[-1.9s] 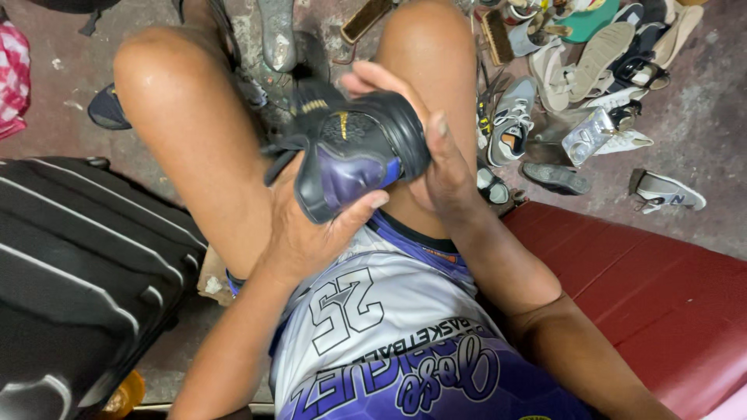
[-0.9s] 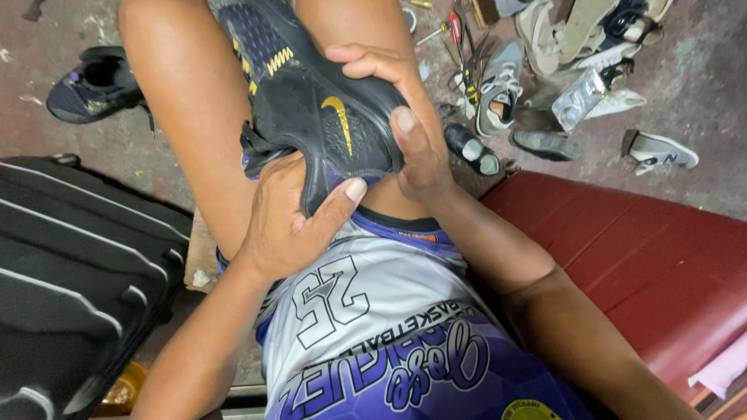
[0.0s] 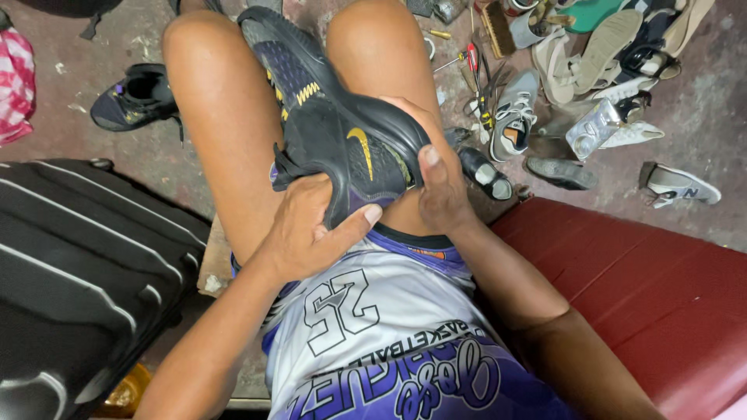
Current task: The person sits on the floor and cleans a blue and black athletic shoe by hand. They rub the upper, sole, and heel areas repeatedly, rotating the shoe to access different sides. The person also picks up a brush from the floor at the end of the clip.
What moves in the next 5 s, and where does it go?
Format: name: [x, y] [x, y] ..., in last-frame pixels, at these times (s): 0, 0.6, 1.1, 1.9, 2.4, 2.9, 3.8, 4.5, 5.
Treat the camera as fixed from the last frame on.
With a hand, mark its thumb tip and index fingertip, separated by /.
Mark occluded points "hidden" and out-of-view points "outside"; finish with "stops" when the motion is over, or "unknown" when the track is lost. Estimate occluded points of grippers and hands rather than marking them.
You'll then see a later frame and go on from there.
black and blue athletic shoe with gold swoosh: [333, 123] [322, 126] [323, 137] [340, 104] [334, 117] [329, 92] [288, 86] [311, 83] [311, 67]
left hand: [373, 209]/[374, 187] [363, 216]/[375, 194] [361, 206]/[367, 191] [354, 133]/[384, 138] [325, 68]/[365, 113] [289, 18]/[308, 45] outside [307, 104]/[322, 94] [350, 171]/[344, 119]
right hand: [427, 142]/[384, 98] [400, 156]/[378, 89] [390, 167]/[377, 102] [420, 143]/[394, 53] [397, 156]/[380, 51] [364, 130]/[383, 39] [335, 73]/outside [340, 126]/outside [414, 64]/[358, 43]

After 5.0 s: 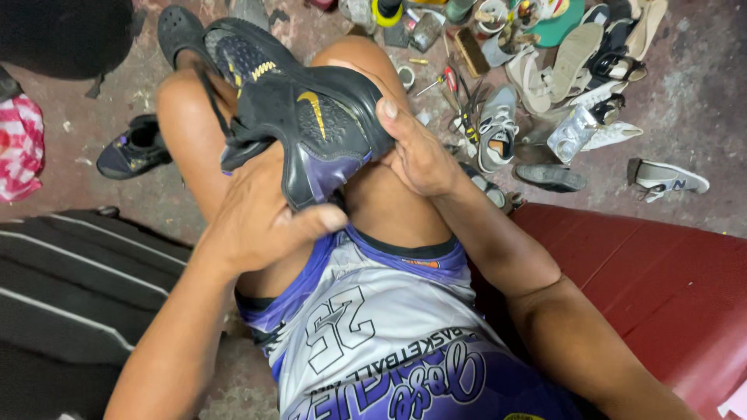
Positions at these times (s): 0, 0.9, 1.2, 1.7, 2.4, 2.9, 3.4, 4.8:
black and blue athletic shoe with gold swoosh: [298, 107] [289, 120] [292, 130] [297, 128] [304, 125] [308, 126] [297, 133] [301, 137]
left hand: [334, 195]/[328, 150] [326, 168]/[328, 163] [343, 184]/[330, 182] [351, 184]/[324, 192] [344, 187]/[322, 183] [338, 187]/[333, 179] [327, 196]/[331, 181] [339, 189]/[329, 183]
right hand: [388, 99]/[340, 84] [371, 126]/[371, 88] [360, 144]/[389, 117] [378, 157]/[362, 101] [378, 171]/[368, 98] [384, 147]/[348, 86] [360, 175]/[330, 99] [386, 186]/[372, 113]

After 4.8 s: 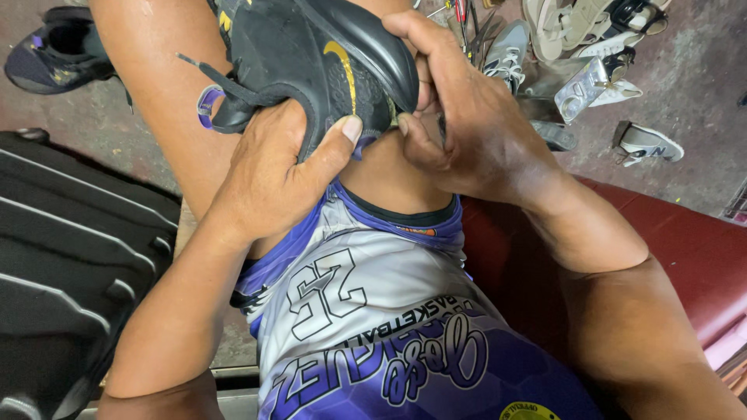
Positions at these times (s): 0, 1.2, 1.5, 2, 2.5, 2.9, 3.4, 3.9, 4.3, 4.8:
black and blue athletic shoe with gold swoosh: [303, 52] [291, 45] [292, 39] [264, 31] [301, 41] [257, 31] [257, 44] [247, 48] [222, 38] [231, 57]
left hand: [350, 128]/[335, 120] [321, 123]/[324, 110] outside/[265, 21] outside outside [331, 160]/[270, 123] [333, 152]/[263, 126] [333, 145]/[271, 131] [298, 140]/[238, 119] [298, 152]/[250, 138]
right hand: [404, 130]/[405, 26] [371, 138]/[372, 18] [371, 82]/outside [316, 113]/outside [311, 136]/[350, 28] [286, 158]/[336, 52] [278, 157]/[332, 71] [274, 151]/[329, 68] [283, 161]/[296, 83] [296, 143]/[304, 105]

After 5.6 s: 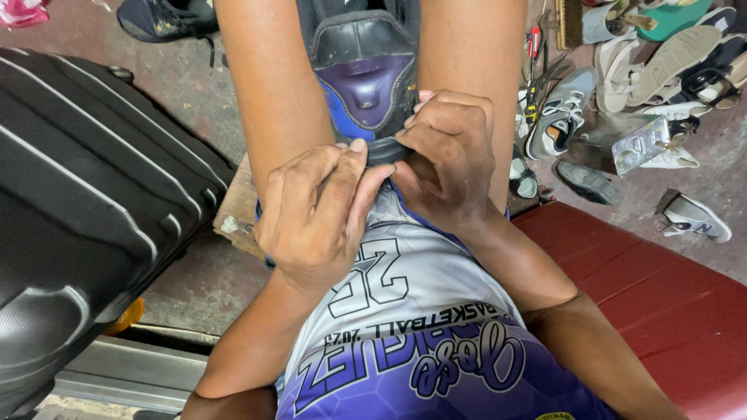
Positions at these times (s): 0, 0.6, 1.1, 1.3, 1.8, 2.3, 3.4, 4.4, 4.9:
black and blue athletic shoe with gold swoosh: [364, 64] [368, 74] [385, 74] [388, 84] [408, 79] [416, 77] [433, 49] [458, 55] [442, 36]
left hand: [389, 167]/[358, 144] [389, 166]/[365, 144] [404, 179]/[358, 119] [388, 186]/[370, 33] [400, 171]/[388, 34] [417, 167]/[393, 32] [426, 52]/outside [490, 89]/outside [436, 81]/outside
right hand: [381, 152]/[404, 131] [380, 154]/[404, 129] [393, 168]/[428, 134] [392, 169]/[434, 132] [397, 156]/[451, 111] [413, 137]/[458, 82] [494, 113]/[521, 49] [522, 83]/[549, 17] [529, 117]/[525, 21]

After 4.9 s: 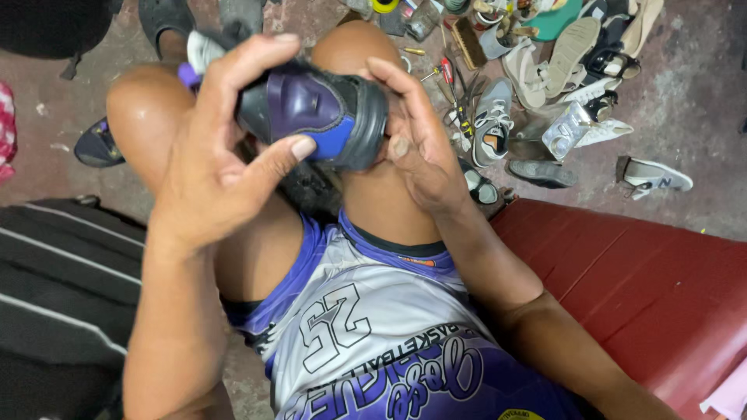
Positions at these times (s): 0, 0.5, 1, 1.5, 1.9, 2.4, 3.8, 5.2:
black and blue athletic shoe with gold swoosh: [306, 111] [292, 107] [286, 117] [285, 123] [283, 139] [288, 152] [290, 130] [315, 140]
left hand: [310, 145]/[277, 54] [313, 203]/[236, 35] [310, 205]/[254, 58] [314, 211]/[262, 62] [311, 231]/[250, 95] [329, 252]/[248, 128] [301, 169]/[319, 175] [346, 182]/[348, 171]
right hand: [395, 150]/[381, 77] [341, 186]/[359, 111] [325, 190]/[335, 157] [333, 198]/[336, 171] [341, 184]/[345, 156] [348, 206]/[317, 188] [361, 163]/[353, 118] [354, 159]/[353, 115]

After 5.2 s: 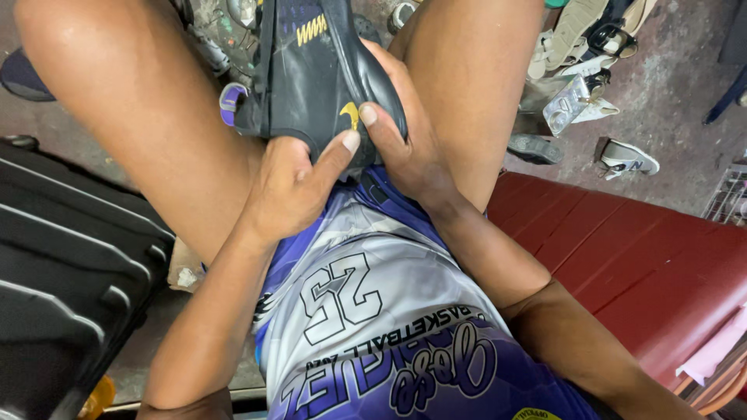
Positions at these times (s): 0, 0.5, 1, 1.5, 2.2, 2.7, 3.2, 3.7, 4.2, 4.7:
black and blue athletic shoe with gold swoosh: [317, 76] [325, 70] [323, 70] [348, 72] [344, 80] [341, 81] [339, 86] [346, 98] [349, 101] [369, 68]
left hand: [356, 133]/[355, 119] [354, 112]/[351, 139] [357, 100]/[358, 119] [373, 69]/[383, 97] [355, 19]/[334, 74] [347, 25]/[332, 68] [347, 27]/[342, 73] [364, 44]/[356, 72] [368, 54]/[350, 90] outside/[195, 9]
right hand: [366, 105]/[364, 48] [379, 115]/[373, 61] [394, 83]/[361, 62] [409, 46]/[351, 82] [393, 83]/[326, 98] [385, 95]/[333, 95] [378, 92]/[323, 92] [391, 96]/[331, 101] [377, 96]/[332, 96] [408, 82]/[352, 72]

